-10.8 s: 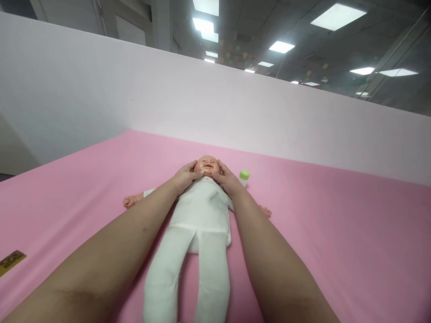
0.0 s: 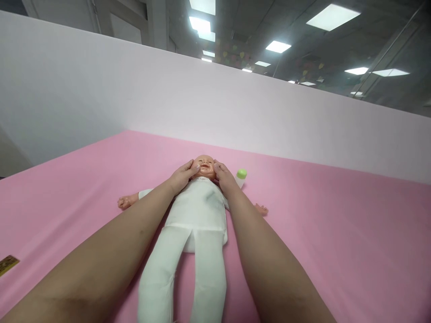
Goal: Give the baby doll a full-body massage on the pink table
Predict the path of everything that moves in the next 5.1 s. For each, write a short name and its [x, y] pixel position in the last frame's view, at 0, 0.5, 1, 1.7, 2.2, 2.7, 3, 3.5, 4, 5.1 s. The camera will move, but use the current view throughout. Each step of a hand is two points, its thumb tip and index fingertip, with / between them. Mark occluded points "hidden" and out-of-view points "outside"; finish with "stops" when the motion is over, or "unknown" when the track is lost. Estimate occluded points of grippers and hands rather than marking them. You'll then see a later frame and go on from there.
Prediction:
right hand: [215, 164]/[214, 160] [213, 164]/[213, 160] [212, 165]/[213, 160] [240, 182]/[236, 174] [234, 184]/[235, 168] [234, 185]/[232, 168] [234, 184]/[234, 169] [168, 235]/[170, 185] [178, 241]/[183, 197] [170, 260]/[174, 204]

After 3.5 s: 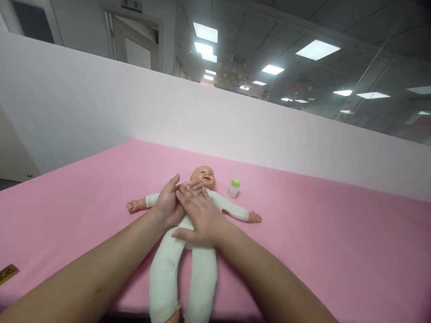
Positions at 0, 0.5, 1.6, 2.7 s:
left hand: [179, 173]/[198, 181] [176, 172]/[195, 178] [179, 175]/[194, 178] [170, 168]/[196, 173]
right hand: [174, 230]/[177, 189] [182, 237]/[186, 200] [175, 251]/[179, 205] [173, 265]/[172, 213]

